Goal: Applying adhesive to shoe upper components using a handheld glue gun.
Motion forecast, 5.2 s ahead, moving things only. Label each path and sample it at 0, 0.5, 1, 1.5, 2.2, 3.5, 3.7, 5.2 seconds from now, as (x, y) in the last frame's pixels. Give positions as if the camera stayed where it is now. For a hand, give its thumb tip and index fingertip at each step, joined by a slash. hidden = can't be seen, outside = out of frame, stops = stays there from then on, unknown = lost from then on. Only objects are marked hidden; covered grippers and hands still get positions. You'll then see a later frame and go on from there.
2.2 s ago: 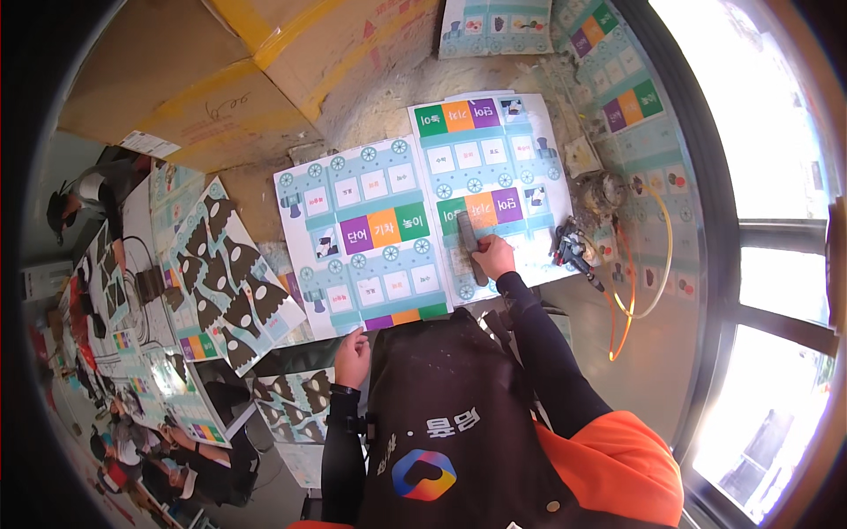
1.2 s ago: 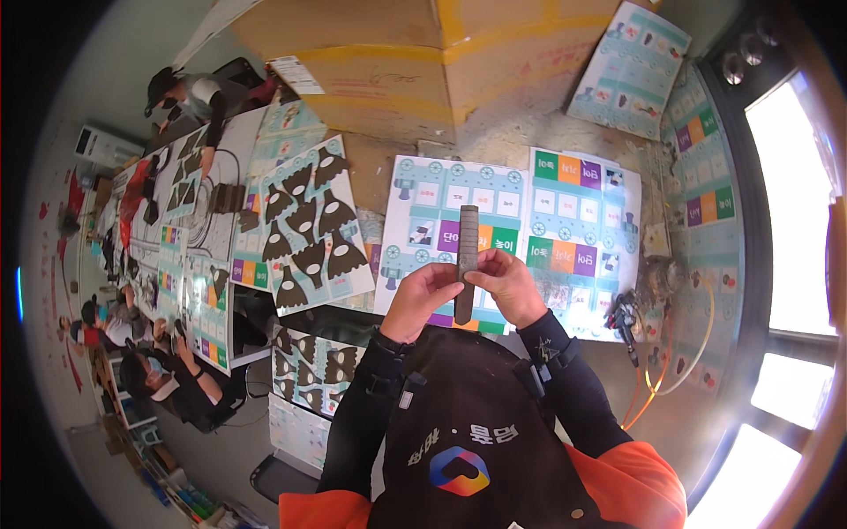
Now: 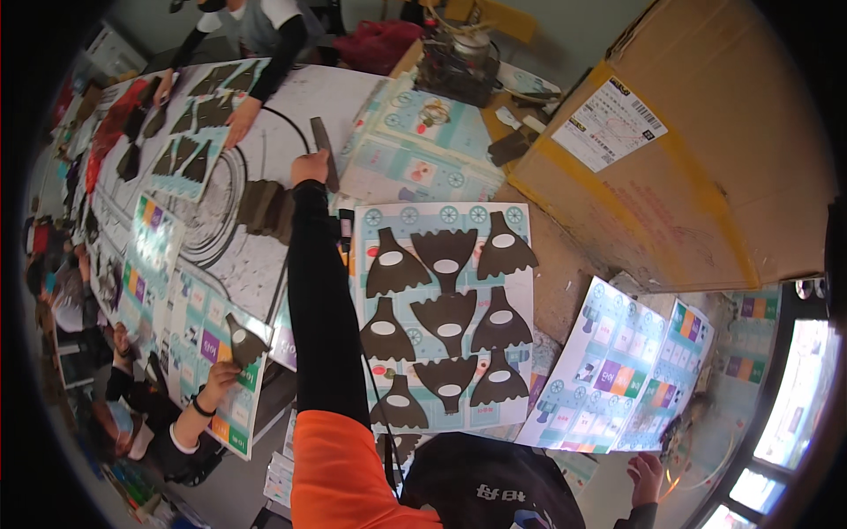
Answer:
printed carrier sheet with fruit pictures: (445, 317) (445, 317) (439, 311) (493, 353) (632, 372) (646, 376) stops
dark scalloped shoe upper piece: (445, 321) (445, 321) (440, 306) (498, 357) (646, 376) stops
dark scalloped shoe upper piece: (385, 335) (385, 335) (379, 321) (431, 383) (618, 373) stops
dark scalloped shoe upper piece: (394, 267) (394, 267) (391, 260) (450, 312) (648, 333) (663, 340) stops
dark scalloped shoe upper piece: (445, 254) (445, 254) (441, 246) (506, 290) (662, 333) (678, 342) stops
dark scalloped shoe upper piece: (398, 406) (398, 406) (396, 401) (453, 456) (592, 430) (614, 429) stops
dark scalloped shoe upper piece: (447, 381) (447, 381) (442, 364) (490, 411) (615, 410) (642, 412) stops
dark scalloped shoe upper piece: (499, 382) (499, 382) (494, 366) (537, 408) (631, 418) (652, 419) stops
left hand: (324, 150)/(320, 164) (307, 247)/(291, 236) (361, 414)/(357, 399) (406, 461)/(395, 445) (552, 429)/(552, 416) (625, 438)/(637, 425) stops
right hand: (640, 461)/(641, 455) (562, 416)/(561, 409) (515, 395)/(516, 380) (558, 430)/(561, 416) (627, 441)/(630, 432) (666, 446)/(665, 436) stops

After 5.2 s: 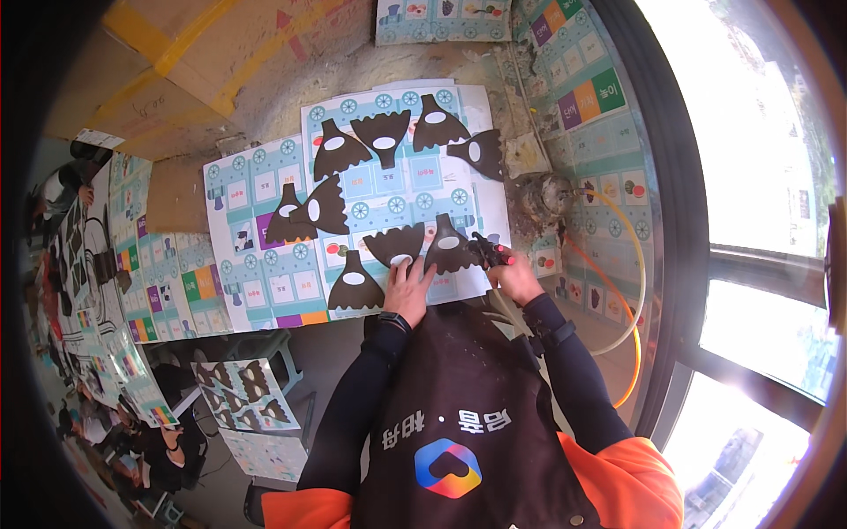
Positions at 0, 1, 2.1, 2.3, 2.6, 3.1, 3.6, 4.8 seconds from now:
glue spray gun with hoses: (488, 253) (488, 252) (428, 277) (437, 273) (442, 266) (444, 270) (441, 274) (386, 284)
dark scalloped shoe upper piece: (396, 246) (396, 246) (400, 251) (400, 250) (399, 250) (400, 249) (400, 249) (413, 246)
left hand: (420, 287)/(432, 266) (416, 290)/(431, 264) (369, 280)/(386, 252) stops
right hand: (493, 272)/(488, 266) (488, 275)/(479, 260) (432, 295)/(429, 283) (438, 294)/(434, 279) (443, 287)/(441, 269) (448, 290)/(444, 278) (448, 296)/(445, 282) (387, 305)/(387, 295)

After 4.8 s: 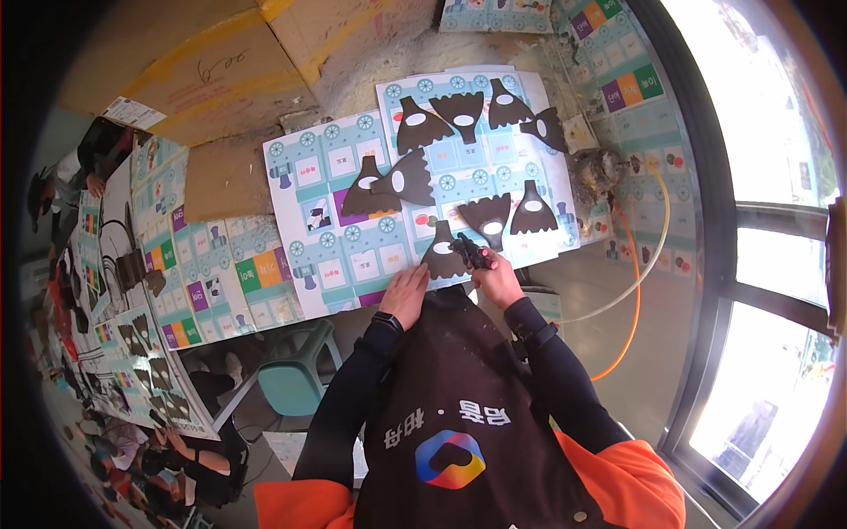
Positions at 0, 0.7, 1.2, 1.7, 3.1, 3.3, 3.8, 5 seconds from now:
glue spray gun with hoses: (470, 253) (471, 262) (481, 257) (477, 260) (514, 236) (502, 246) (439, 261) (437, 262)
dark scalloped shoe upper piece: (408, 179) (408, 179) (408, 179) (408, 179) (406, 180) (404, 185) (403, 251) (406, 249)
dark scalloped shoe upper piece: (443, 253) (442, 254) (444, 253) (444, 254) (462, 244) stops
left hand: (418, 292)/(426, 273) (418, 291)/(424, 273) (414, 296)/(424, 272) (416, 293)/(424, 272) (401, 184)/(385, 168) (404, 184)/(391, 176) (370, 267)/(368, 252) (370, 275)/(384, 251)
right hand: (476, 271)/(473, 263) (478, 284)/(473, 274) (485, 276)/(484, 263) (484, 281)/(482, 267) (520, 256)/(509, 239) (506, 269)/(495, 249) (446, 280)/(444, 266) (446, 279)/(442, 263)

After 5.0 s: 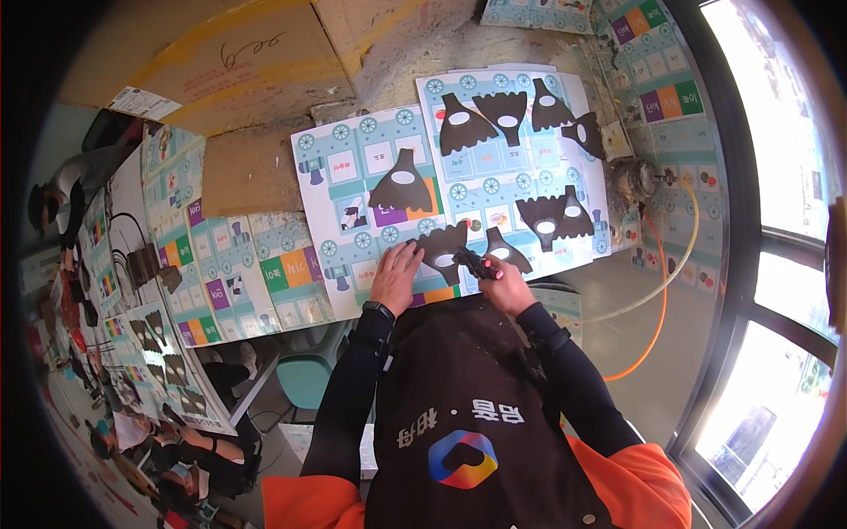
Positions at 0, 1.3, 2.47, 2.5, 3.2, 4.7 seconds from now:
glue spray gun with hoses: (476, 266) (481, 279) (537, 217) (535, 215) (498, 191) (507, 197)
dark scalloped shoe upper piece: (443, 250) (447, 251) (471, 200) stops
dark scalloped shoe upper piece: (401, 185) (401, 185) (471, 186) (471, 187) hidden (473, 187)
left hand: (405, 275)/(421, 251) (406, 275)/(420, 251) (460, 202)/(454, 203) (462, 206)/(452, 206) unknown
right hand: (486, 284)/(480, 267) (491, 297)/(486, 281) (542, 241)/(531, 223) (539, 239)/(529, 222) (503, 208)/(499, 204) (511, 216)/(507, 209)

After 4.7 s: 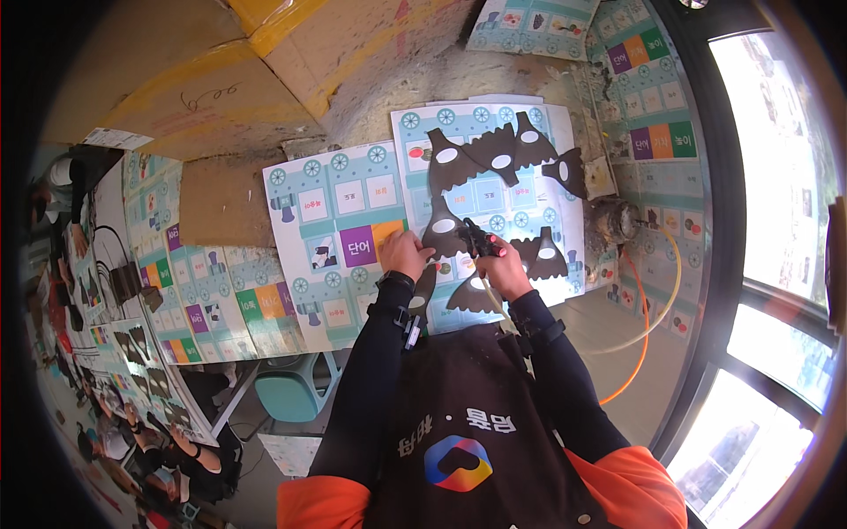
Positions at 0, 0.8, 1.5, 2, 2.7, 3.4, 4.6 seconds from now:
glue spray gun with hoses: (479, 241) (485, 243) (547, 253) (540, 251) (481, 228) (478, 229) (488, 228)
dark scalloped shoe upper piece: (445, 230) (446, 230) (350, 231) (327, 257) stops
dark scalloped shoe upper piece: (450, 161) (450, 161) (450, 161) (447, 160) (448, 222) stops
left hand: (430, 250)/(415, 249) (431, 251)/(416, 247) (360, 236)/(336, 238) (439, 183)/(417, 182) (436, 250)/(424, 248) stops
right hand: (482, 261)/(478, 252) (488, 263)/(485, 254) (545, 277)/(536, 258) (543, 276)/(535, 257) (484, 250)/(481, 240) (485, 252)/(478, 235) (491, 251)/(486, 240)

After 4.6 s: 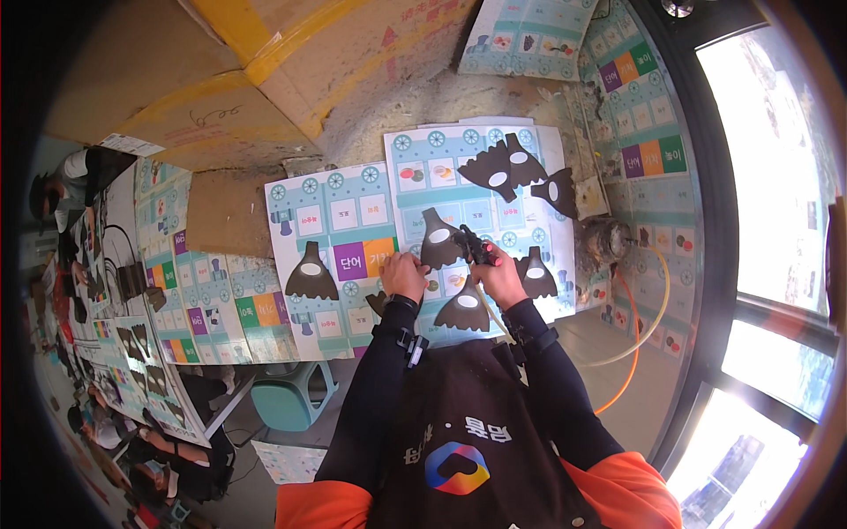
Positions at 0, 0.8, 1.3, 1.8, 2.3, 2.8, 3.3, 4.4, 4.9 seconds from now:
glue spray gun with hoses: (475, 246) (501, 257) (570, 269) (577, 291) (551, 267) (481, 237) (477, 243) (485, 241) (477, 249)
dark scalloped shoe upper piece: (441, 241) (441, 239) (360, 224) (352, 239) stops
dark scalloped shoe upper piece: (491, 172) (491, 172) (491, 172) (497, 177) (462, 218) (448, 241) stops
left hand: (426, 268)/(417, 266) (437, 259)/(418, 257) (375, 227)/(358, 214) (486, 164)/(496, 155) (450, 223)/(436, 225) (440, 259)/(426, 256) stops
right hand: (477, 269)/(474, 258) (502, 282)/(496, 266) (567, 291)/(559, 272) (572, 314)/(566, 293) (549, 291)/(542, 272) (485, 261)/(480, 251) (483, 264)/(476, 253) (488, 260)/(483, 250) (484, 271)/(481, 261)

